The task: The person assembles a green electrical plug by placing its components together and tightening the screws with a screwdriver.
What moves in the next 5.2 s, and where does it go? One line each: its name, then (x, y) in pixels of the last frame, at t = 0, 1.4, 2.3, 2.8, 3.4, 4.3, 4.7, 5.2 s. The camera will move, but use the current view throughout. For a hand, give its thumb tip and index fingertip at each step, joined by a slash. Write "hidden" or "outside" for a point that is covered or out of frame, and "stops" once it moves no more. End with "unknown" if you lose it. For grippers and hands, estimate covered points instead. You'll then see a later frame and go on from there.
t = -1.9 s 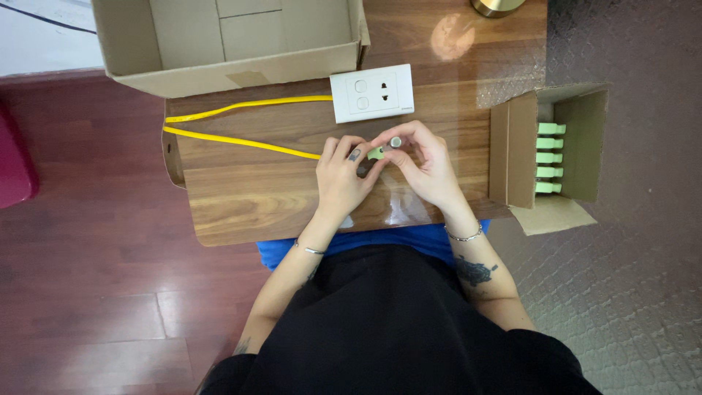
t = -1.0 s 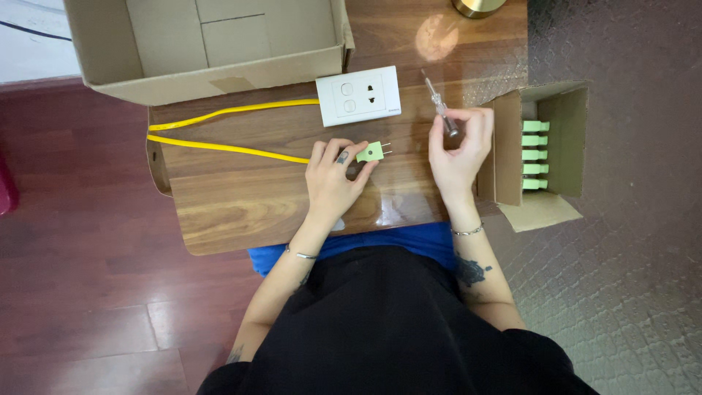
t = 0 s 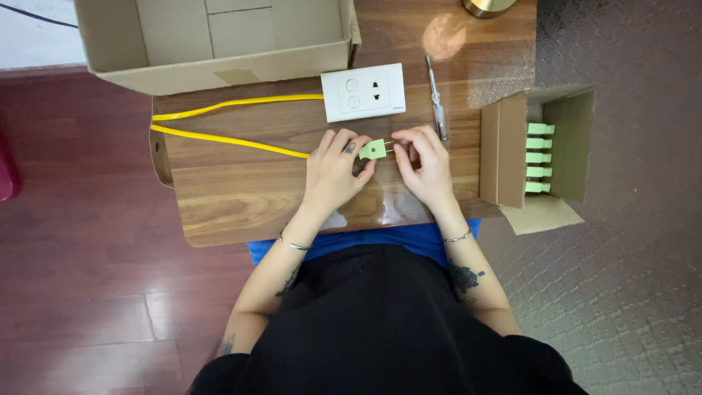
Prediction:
green plug base half: (373, 150) (369, 165) stops
green plug cover half: (373, 149) (369, 163) (383, 138) (380, 142) (389, 134) stops
metal plug prong: (389, 143) (387, 158) hidden hidden hidden (386, 158) (394, 151) (395, 149)
metal plug prong: (389, 151) (388, 165) hidden hidden hidden hidden hidden hidden
left hand: (373, 164)/(369, 144) (348, 170)/(351, 166) stops
right hand: (398, 145)/(393, 135) (375, 172)/(374, 154) (392, 143)/(387, 131) (391, 147)/(381, 141) (399, 142)/(394, 135) (389, 159)/(389, 159) (397, 153)/(397, 153) (402, 151)/(401, 150)

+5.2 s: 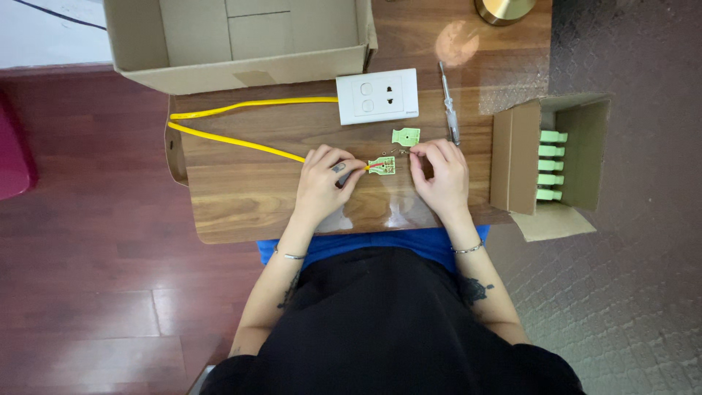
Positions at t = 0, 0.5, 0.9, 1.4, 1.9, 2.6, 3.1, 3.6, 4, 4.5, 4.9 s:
metal plug prong: hidden (396, 169) (397, 168) (412, 152) hidden hidden hidden hidden hidden hidden (405, 155)
left hand: (361, 169)/(363, 168) (361, 169)/(362, 168) (361, 170)/(362, 169) (361, 170)/(362, 168) (360, 171)/(361, 171) (350, 166)/(359, 164) (370, 143)/(379, 141) (362, 143)/(370, 140) (352, 150)/(361, 144) (380, 177)/(379, 158) (380, 175)/(380, 157)
right hand: (414, 155)/(413, 154) (401, 172)/(400, 167) (403, 170)/(402, 168) (422, 156)/(422, 155) (408, 162)/(409, 156) (393, 172)/(394, 156) (393, 173)/(394, 157) (393, 173)/(394, 156) (393, 172)/(393, 156) (412, 158)/(412, 154) (410, 158)/(411, 157)

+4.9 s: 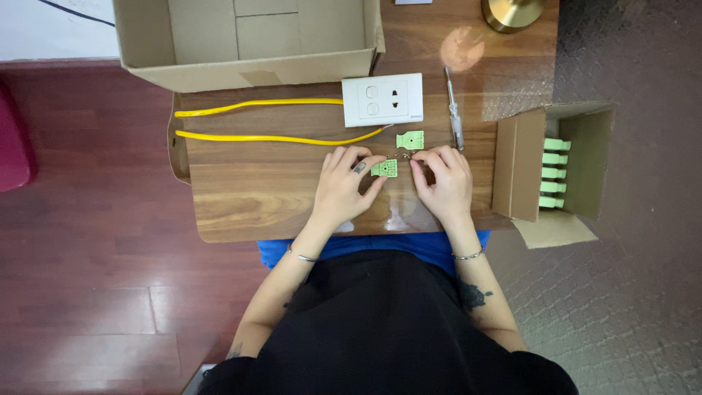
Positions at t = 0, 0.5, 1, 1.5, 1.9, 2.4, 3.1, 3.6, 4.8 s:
metal plug prong: hidden hidden hidden (418, 152) (418, 152) (401, 164) stops
metal plug prong: (409, 159) (400, 171) stops
right hand: (414, 162)/(415, 161) (403, 170)/(403, 169) (403, 170)/(404, 170) (425, 153)/(427, 153) (423, 155)/(426, 155) (405, 163)/(405, 163) (403, 163)/(403, 163) (420, 149)/(410, 144) (419, 147)/(418, 132)

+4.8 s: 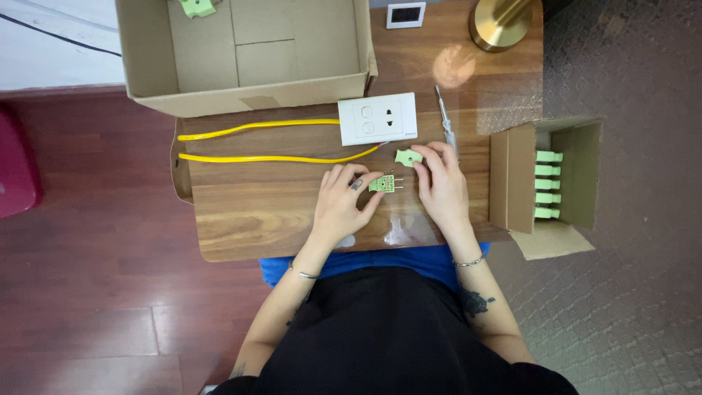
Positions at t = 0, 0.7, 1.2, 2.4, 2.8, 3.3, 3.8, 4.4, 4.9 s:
green plug cover half: (408, 158) (407, 157) (397, 170) (382, 185) stops
left hand: (380, 193)/(381, 176) (379, 194)/(380, 173) (377, 193)/(378, 165) (379, 193)/(378, 176) (379, 191)/(374, 184) (373, 197)/(376, 185) (380, 193)/(382, 176) (357, 186)/(366, 177) (361, 181)/(362, 176)
right hand: (415, 163)/(413, 149) (409, 167)/(415, 147) (399, 179)/(401, 159) (386, 192)/(384, 177) (391, 189)/(391, 178) (392, 192)/(393, 184) (390, 194)/(392, 178) stops

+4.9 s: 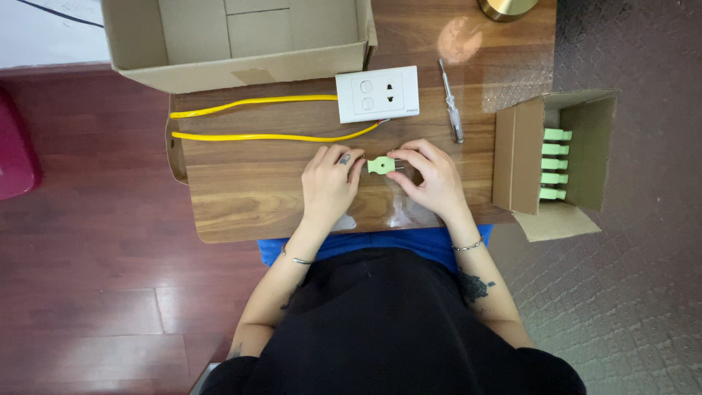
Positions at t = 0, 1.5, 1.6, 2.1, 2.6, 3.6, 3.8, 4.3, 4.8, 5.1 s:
green plug base half: (381, 166) (387, 164) (387, 164) (386, 164) (386, 163) (386, 169) (383, 162) (380, 147) stops
green plug cover half: (381, 166) (387, 164) (387, 164) (386, 164) (386, 163) (386, 169) (383, 162) (380, 147) stops
metal plug prong: (399, 168) (399, 167) (399, 167) (400, 167) (400, 167) hidden hidden (389, 132) stops
left hand: (360, 161)/(361, 156) (380, 169)/(380, 164) (381, 170)/(379, 164) (379, 175)/(380, 168) (377, 175)/(383, 162) (378, 177)/(382, 166) (383, 172)/(379, 160) (381, 157)/(379, 149) stops
right hand: (389, 173)/(390, 156) (390, 171)/(390, 156) (389, 172)/(390, 156) (389, 171)/(389, 155) (391, 171)/(391, 154) (391, 172)/(393, 155) (406, 155)/(401, 144) (395, 149)/(393, 150) (397, 147)/(394, 149) (385, 147)/(384, 148)

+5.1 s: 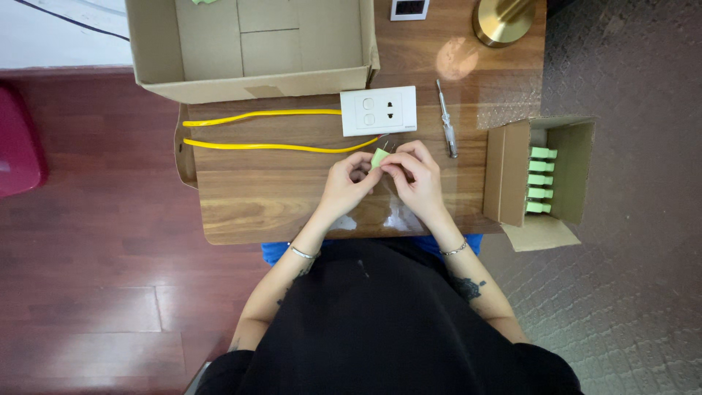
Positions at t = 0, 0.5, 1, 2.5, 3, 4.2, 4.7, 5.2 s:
clear-handled tester screwdriver: (446, 118) (446, 118) (447, 118) (411, 181) (412, 182) (413, 179) stops
right hand: (384, 162)/(383, 163) (384, 162)/(383, 162) (441, 138)/(448, 131) (418, 191)/(419, 186) (417, 191)/(417, 186) (416, 188)/(420, 176) (422, 181)/(426, 167) (421, 182)/(425, 170)

